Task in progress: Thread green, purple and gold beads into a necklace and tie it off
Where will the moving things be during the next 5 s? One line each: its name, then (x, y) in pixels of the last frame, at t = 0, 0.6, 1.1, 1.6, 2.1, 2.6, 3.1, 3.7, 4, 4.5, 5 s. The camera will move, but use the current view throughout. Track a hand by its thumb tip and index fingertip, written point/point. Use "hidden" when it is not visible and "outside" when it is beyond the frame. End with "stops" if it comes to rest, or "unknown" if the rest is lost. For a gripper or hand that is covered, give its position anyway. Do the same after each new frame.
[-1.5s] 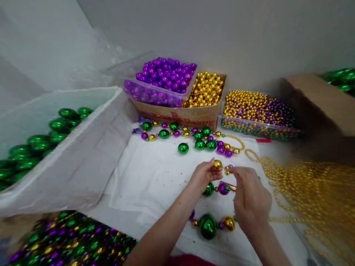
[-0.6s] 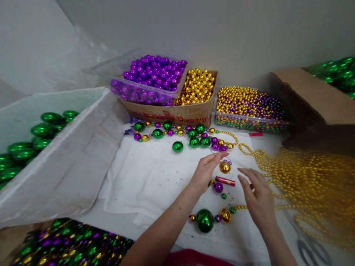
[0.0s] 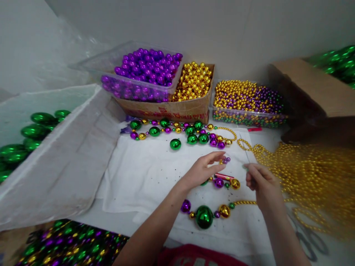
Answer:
medium gold bead: (235, 184) (238, 195) stops
long beading needle: (247, 158) (254, 164) (256, 166) (255, 170) (255, 168) (249, 162) (249, 162) (249, 161) (248, 161) (238, 166) (241, 168)
left hand: (226, 167)/(226, 153) (213, 180)/(210, 171) (237, 166)/(241, 166) (219, 158)/(221, 158) (215, 160)/(219, 158) (217, 160)/(219, 157) (218, 161)/(218, 159) (216, 162)/(218, 160) (225, 158)/(227, 158) (211, 151)/(213, 146) (210, 156)/(213, 151)
right hand: (249, 168)/(246, 167) (259, 177)/(256, 175) (261, 183)/(259, 178) (257, 182)/(255, 178) (257, 182)/(254, 179) (256, 182)/(253, 178) (255, 183)/(252, 179) (256, 184)/(253, 180) (255, 183)/(252, 179) (247, 183)/(243, 177) (252, 185)/(248, 179)

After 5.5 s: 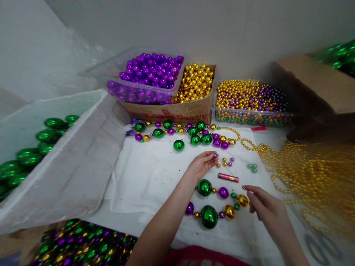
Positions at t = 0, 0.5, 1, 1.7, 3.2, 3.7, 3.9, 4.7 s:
medium gold bead: (242, 201) (242, 201) (242, 201) (241, 189) (242, 187) (244, 189) (242, 191) (246, 190)
long beading needle: (233, 177) (228, 173) (228, 163) (240, 156) (230, 167) (236, 170) (232, 172) (238, 170)
small purple bead: (215, 156) (216, 157) (236, 179) (249, 189) (248, 186) (251, 188) (247, 190) (254, 191)
large green bead: (179, 146) (179, 146) (179, 146) (183, 144) (203, 157) (206, 157) (207, 158) (210, 158)
left hand: (213, 156)/(214, 154) (215, 158)/(214, 154) (232, 163)/(231, 164) (191, 143)/(190, 140) (195, 153)/(207, 155) (199, 153)/(209, 154) (200, 153)/(209, 154) (215, 166)/(209, 151)
right hand: (247, 193)/(243, 188) (244, 192)/(239, 188) (240, 180)/(240, 169) (260, 175)/(257, 174) (266, 174)/(265, 177) (269, 178)/(267, 180) (259, 184)/(257, 181) (264, 184)/(262, 183)

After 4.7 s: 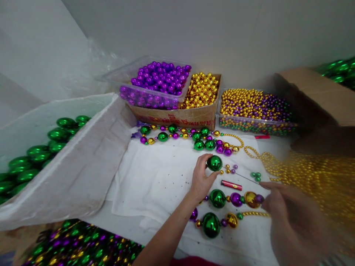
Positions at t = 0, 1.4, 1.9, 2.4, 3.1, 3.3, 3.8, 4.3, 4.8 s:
medium gold bead: (251, 198) hidden hidden (233, 182) (228, 180) (232, 180) (240, 181) (217, 190) (212, 186)
long beading needle: (244, 177) (224, 169) (222, 166) (228, 150) (245, 141) (238, 148) (326, 142) hidden hidden
partly threaded bead necklace: (211, 225) (215, 225) (213, 224) (213, 223) (213, 223) (212, 225) (213, 224) (201, 211) (204, 204)
small purple bead: (260, 199) hidden hidden hidden hidden hidden (247, 177) (225, 191) hidden
large green bead: (214, 163) (212, 161) (216, 160) (239, 161) (239, 173) (240, 178) (265, 171) (236, 192) (235, 194)
left hand: (219, 171)/(214, 156) (215, 169)/(208, 154) (218, 169)/(212, 153) (224, 156)/(221, 147) (249, 149)/(260, 152) (243, 145)/(254, 145) (217, 206)/(216, 184) (194, 200)/(194, 173) (239, 204)/(242, 189)
right hand: (271, 192)/(268, 191) (232, 180)/(229, 177) (226, 175)/(221, 172) (249, 174)/(246, 173) (248, 168)/(243, 160) (241, 166)/(239, 167) (308, 157)/(304, 156) (251, 183)/(250, 183) (269, 182)/(268, 184)

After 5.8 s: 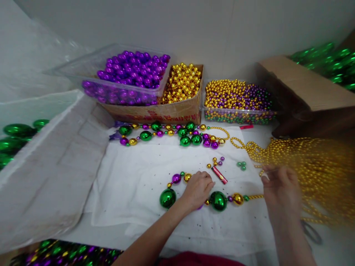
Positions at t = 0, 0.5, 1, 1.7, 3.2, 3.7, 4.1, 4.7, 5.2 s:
long beading needle: hidden hidden hidden hidden hidden hidden hidden (205, 147) (216, 144)
small gold bead: (209, 166) (209, 166) (209, 166) (203, 156) (192, 156) (191, 156) (191, 156) (215, 162) (217, 173)
left hand: (215, 183)/(213, 188) (214, 185)/(210, 190) (214, 185)/(207, 187) (203, 155)/(205, 153) (190, 157)/(194, 156) (189, 156)/(192, 155) (189, 156)/(192, 155) (211, 151)/(215, 153) (218, 142)/(222, 143)
right hand: (276, 168)/(276, 170) (317, 163)/(313, 168) (289, 165)/(291, 168) (236, 182)/(232, 181) (231, 191)/(227, 186) (233, 189)/(227, 186) (232, 190)/(227, 186) (236, 162)/(223, 166) (230, 166)/(227, 164)

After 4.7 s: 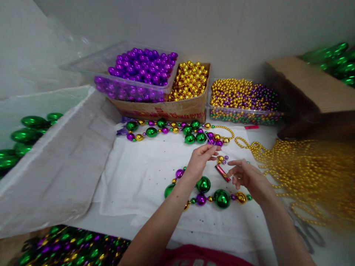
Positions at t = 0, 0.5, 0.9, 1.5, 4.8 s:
long beading needle: (211, 144) (223, 141) (231, 148) (264, 136) (231, 169)
small gold bead: (221, 159) (222, 168) (223, 176) (224, 184) (224, 184)
medium purple bead: (211, 141) (211, 141) (211, 141) (211, 141) (210, 157)
left hand: (217, 148)/(220, 150) (225, 139)/(228, 141) (224, 138)/(229, 139) (219, 163)/(221, 165) (206, 154)/(210, 155)
right hand: (241, 160)/(228, 164) (235, 163)/(231, 162) (237, 160)/(234, 161) (282, 166)/(278, 161) (254, 184)/(255, 179)

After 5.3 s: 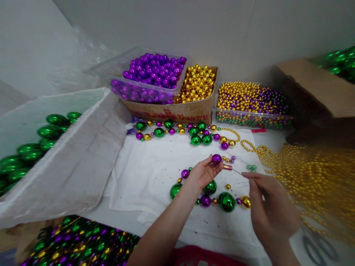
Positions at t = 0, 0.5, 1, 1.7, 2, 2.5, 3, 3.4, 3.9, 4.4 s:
long beading needle: (233, 170) (226, 167) (226, 167) (238, 156) (261, 162) (258, 161) (246, 165) (244, 164) (245, 165) (224, 154)
medium purple bead: (216, 159) (218, 162) (221, 162) (242, 175) (244, 180) (242, 182) (240, 185) (237, 183) stops
small green bead: hidden hidden hidden hidden hidden (247, 166) (223, 157) (222, 158) (224, 158) (236, 165)
left hand: (212, 157)/(217, 158) (214, 160)/(218, 160) (216, 159)/(221, 160) (241, 153)/(247, 153) (251, 161)/(256, 161) (248, 169)/(250, 169) (222, 157)/(225, 155) (221, 158)/(224, 157) (222, 159)/(224, 157) (234, 160)/(236, 163)
right hand: (251, 185)/(248, 181) (235, 182)/(232, 177) (231, 175)/(227, 171) (245, 171)/(245, 169) (268, 171)/(268, 173) (278, 174)/(278, 179) (271, 175)/(271, 174) (269, 176)/(270, 174) (266, 177)/(267, 173) (246, 171)/(243, 166)

